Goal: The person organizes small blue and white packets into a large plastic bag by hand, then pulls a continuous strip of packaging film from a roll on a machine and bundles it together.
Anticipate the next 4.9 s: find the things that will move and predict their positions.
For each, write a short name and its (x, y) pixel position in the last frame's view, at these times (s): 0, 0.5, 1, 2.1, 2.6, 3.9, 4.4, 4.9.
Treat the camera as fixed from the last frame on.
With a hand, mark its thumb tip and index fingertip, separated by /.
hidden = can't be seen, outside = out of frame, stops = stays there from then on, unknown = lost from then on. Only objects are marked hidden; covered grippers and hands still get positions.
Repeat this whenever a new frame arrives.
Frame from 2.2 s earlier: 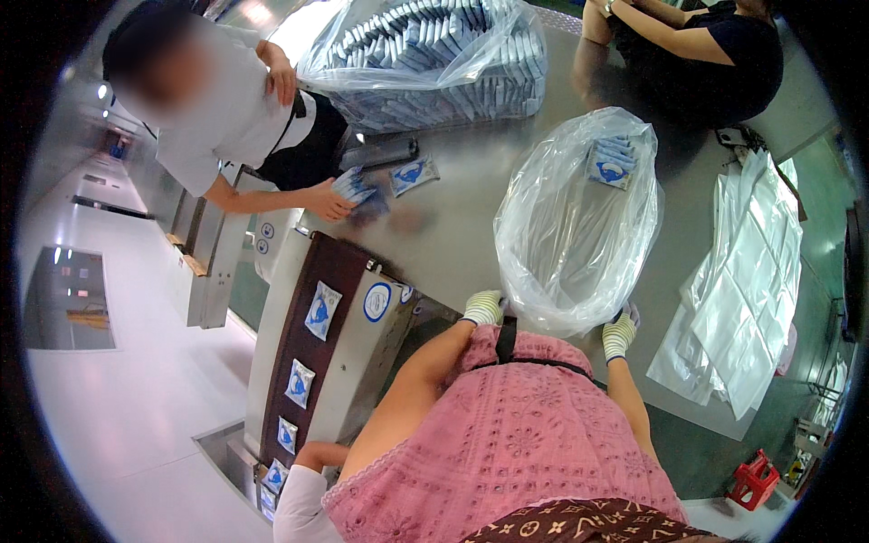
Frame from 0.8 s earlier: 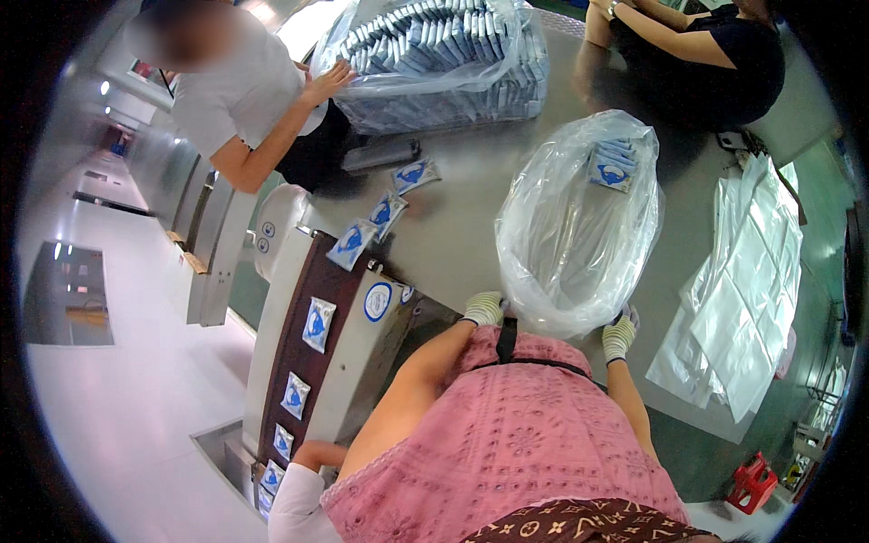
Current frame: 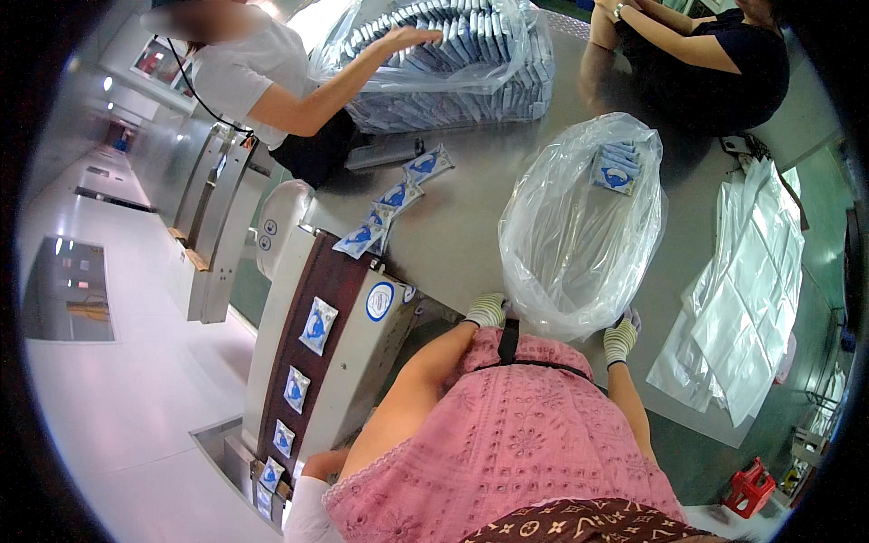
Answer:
bunch of blue and white packets: hidden hidden hidden hidden hidden (345, 280) (412, 223) (434, 174)
left hand: (509, 303)/(502, 301) (512, 300)/(503, 299) (516, 299)/(507, 298) (516, 297)/(508, 296) (516, 297)/(512, 294) (351, 274)/(345, 270) (416, 216)/(404, 203) (417, 169)/(429, 169)
right hand: (617, 323)/(627, 308) (616, 325)/(628, 307) (617, 326)/(630, 311) (616, 324)/(629, 309) (628, 318)/(640, 309) (491, 256)/(489, 241) (416, 214)/(423, 208) (437, 165)/(441, 167)

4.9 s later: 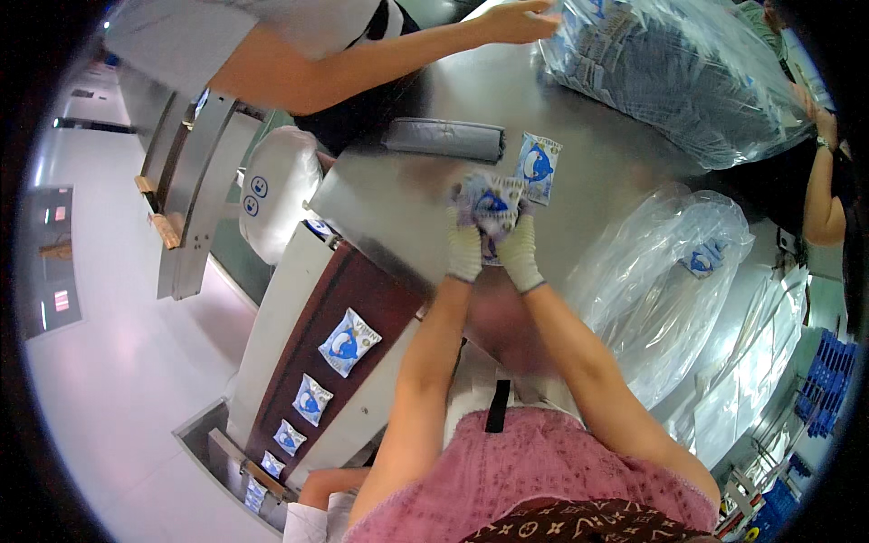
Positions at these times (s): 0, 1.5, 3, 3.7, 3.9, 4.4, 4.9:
bunch of blue and white packets: (489, 206) (613, 267) (686, 267) (692, 263) stops
bunch of blue and white packets: hidden hidden (414, 243) (409, 250) (457, 255) (499, 204) (637, 240)
left hand: (466, 194)/(476, 189) (603, 306)/(603, 246) (601, 381)/(608, 377) (398, 249)/(383, 220) (475, 263)/(459, 253) (504, 201)/(493, 192) (634, 269)/(637, 235)
right hand: (504, 207)/(501, 200) (584, 292)/(587, 256) (675, 291)/(697, 244) (678, 291)/(705, 244) (679, 292)/(706, 245) (676, 292)/(704, 247) (672, 296)/(698, 252)

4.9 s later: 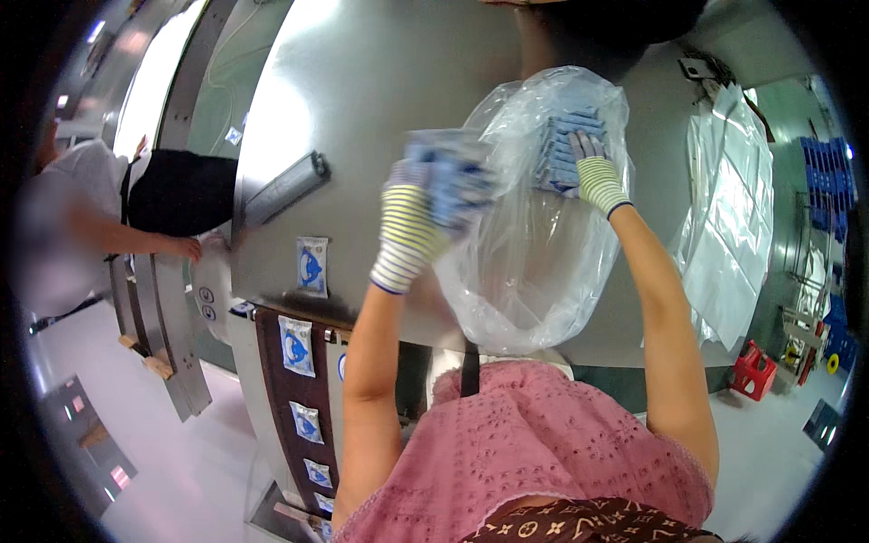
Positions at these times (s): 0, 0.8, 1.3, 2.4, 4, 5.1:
bunch of blue and white packets: (451, 181) (573, 197) (575, 181) stops
bunch of blue and white packets: hidden hidden hidden (310, 289) (565, 232) (566, 225)
left hand: (463, 209)/(455, 173) (569, 236)/(572, 201) (562, 331)/(565, 311) (313, 307)/(298, 290) (569, 252)/(572, 225) (367, 351)/(365, 336)
right hand: (573, 196)/(574, 138) (581, 232)/(582, 181) (587, 221)/(578, 164) (581, 211)/(584, 154) (597, 246)/(607, 220) (590, 248)/(591, 191)

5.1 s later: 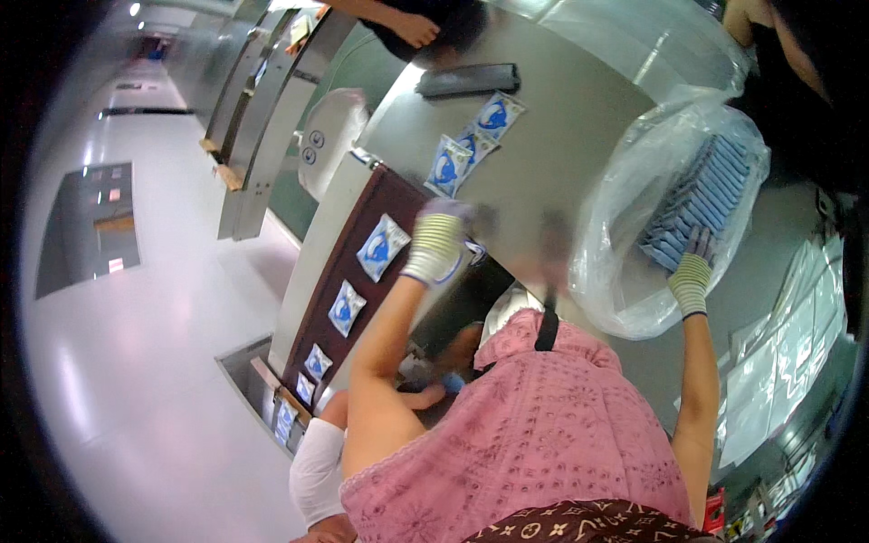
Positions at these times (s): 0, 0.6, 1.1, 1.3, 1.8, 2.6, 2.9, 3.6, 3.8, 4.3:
bunch of blue and white packets: hidden (395, 220) (491, 189) (511, 166) (533, 121) (587, 144) (662, 255) (651, 262) (643, 262) (649, 259)
left hand: (468, 229)/(475, 215) (404, 222)/(399, 208) (489, 205)/(477, 171) (520, 184)/(505, 149) (521, 116)/(525, 118) (588, 166)/(580, 140) (644, 253)/(659, 235) (638, 288)/(651, 271) (608, 314)/(609, 297) (541, 266)/(546, 256)

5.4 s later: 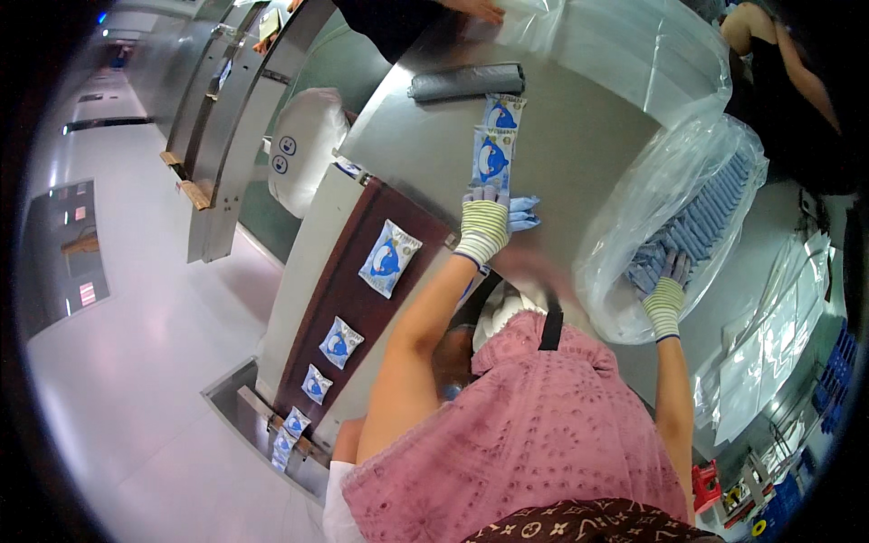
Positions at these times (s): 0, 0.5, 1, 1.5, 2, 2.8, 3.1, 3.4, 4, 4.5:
bunch of blue and white packets: (511, 212) (516, 136) (580, 160) (649, 301) stops
bunch of blue and white packets: hidden hidden hidden hidden hidden hidden (444, 191) (417, 216) (487, 194) (542, 231)
left hand: (512, 224)/(501, 190) (527, 143)/(495, 121) (572, 187)/(556, 149) (609, 300)/(631, 285) (618, 290)/(631, 278) (582, 283)/(586, 269) (451, 241)/(453, 221) (419, 250)/(388, 222) (494, 199)/(474, 172) (543, 240)/(547, 217)
right hand: (642, 289)/(675, 251) (639, 289)/(674, 251) (637, 293)/(668, 254) (623, 337)/(632, 320) (575, 331)/(576, 324) (621, 313)/(635, 274) (625, 317)/(652, 278) (627, 314)/(654, 276) (523, 223)/(541, 197) (545, 247)/(544, 206)

